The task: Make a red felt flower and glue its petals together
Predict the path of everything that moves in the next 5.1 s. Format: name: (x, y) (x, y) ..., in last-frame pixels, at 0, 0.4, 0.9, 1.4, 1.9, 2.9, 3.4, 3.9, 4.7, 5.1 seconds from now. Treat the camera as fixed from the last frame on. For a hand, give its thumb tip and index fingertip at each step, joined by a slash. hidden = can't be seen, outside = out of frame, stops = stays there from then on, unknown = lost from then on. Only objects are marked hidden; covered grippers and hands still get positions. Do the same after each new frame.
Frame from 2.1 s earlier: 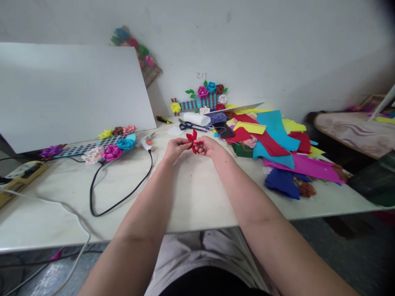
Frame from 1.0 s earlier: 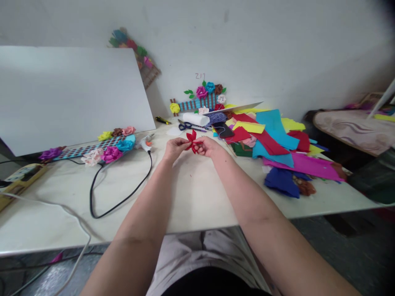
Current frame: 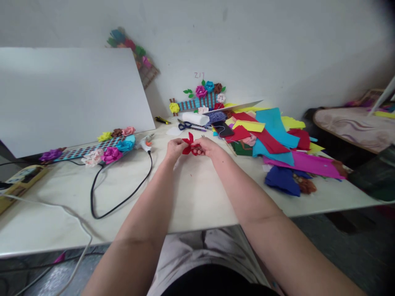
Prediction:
red felt flower: (190, 145) (190, 147) (191, 146) (190, 146) (191, 143) (191, 143) (192, 142) (189, 142) (193, 135) (194, 136)
left hand: (188, 144)/(185, 147) (190, 144)/(187, 146) (194, 143)/(187, 147) (194, 142)/(187, 145) (190, 139)/(188, 143) (193, 141)/(186, 145) (188, 141)/(187, 144) (188, 140)/(185, 143) (189, 141)/(186, 132) (190, 138)/(190, 136)
right hand: (191, 146)/(192, 147) (192, 147)/(192, 148) (192, 146)/(194, 146) (191, 147)/(193, 147) (192, 145)/(193, 145) (192, 145)/(192, 147) (189, 144)/(189, 146) (188, 145)/(189, 146) (189, 137)/(190, 139) (191, 141)/(189, 141)

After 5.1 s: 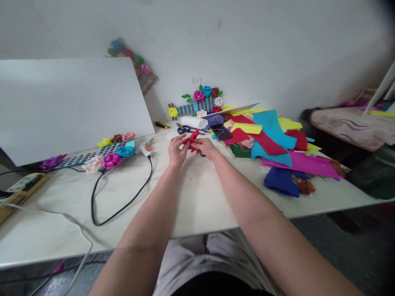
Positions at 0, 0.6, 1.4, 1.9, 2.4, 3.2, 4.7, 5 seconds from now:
red felt flower: (193, 140) (185, 144) (187, 149) (187, 149) (187, 149) (181, 146) (180, 147) (187, 148)
left hand: (190, 142)/(189, 140) (184, 141)/(183, 143) (186, 146)/(186, 146) (185, 145)/(186, 146) (187, 143)/(185, 146) (180, 140)/(180, 144) (182, 140)/(181, 144) (188, 140)/(187, 145)
right hand: (190, 145)/(189, 145) (196, 133)/(197, 142) (190, 144)/(187, 140) (190, 145)/(188, 144) (192, 140)/(188, 138) (185, 147)/(184, 149) (187, 146)/(183, 145) (191, 139)/(189, 139)

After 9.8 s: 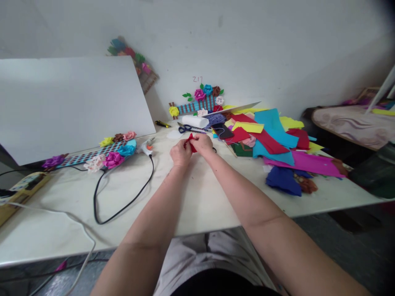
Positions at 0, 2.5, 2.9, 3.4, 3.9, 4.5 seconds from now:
left hand: (187, 142)/(187, 141) (187, 144)/(186, 145) (185, 141)/(185, 144) (190, 143)/(186, 147) stops

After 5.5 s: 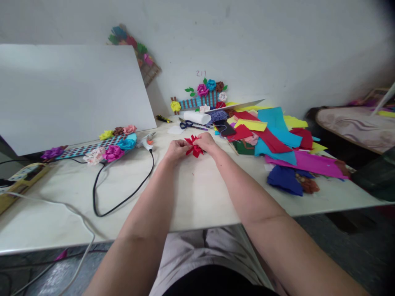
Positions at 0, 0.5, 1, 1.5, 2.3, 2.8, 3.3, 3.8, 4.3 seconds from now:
red felt flower: (194, 146) (193, 145) (192, 145) (191, 146) (190, 144) stops
left hand: (193, 147)/(190, 149) (193, 144)/(191, 144) (192, 143)/(190, 143) (191, 143)/(190, 143) (191, 138)/(185, 144) (189, 134)/(187, 136) (186, 137)/(185, 138) (189, 138)/(188, 143) (187, 136)/(186, 139)

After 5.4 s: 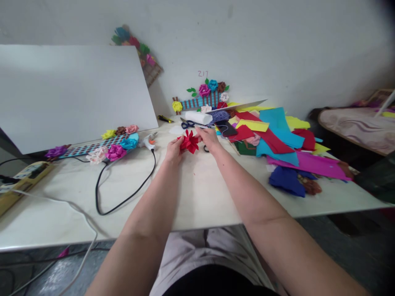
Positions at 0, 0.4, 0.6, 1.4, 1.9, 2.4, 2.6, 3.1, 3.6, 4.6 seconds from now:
left hand: (186, 134)/(185, 139) (184, 135)/(185, 137) (187, 135)/(187, 137) (188, 141)/(188, 141) stops
right hand: (196, 127)/(195, 138) (194, 132)/(194, 134) (192, 137)/(194, 136) (194, 141)/(193, 137) (195, 142)/(192, 135) (195, 142)/(192, 134) (195, 142)/(192, 134) (195, 142)/(192, 133) (196, 136)/(191, 134) (193, 139)/(192, 139)

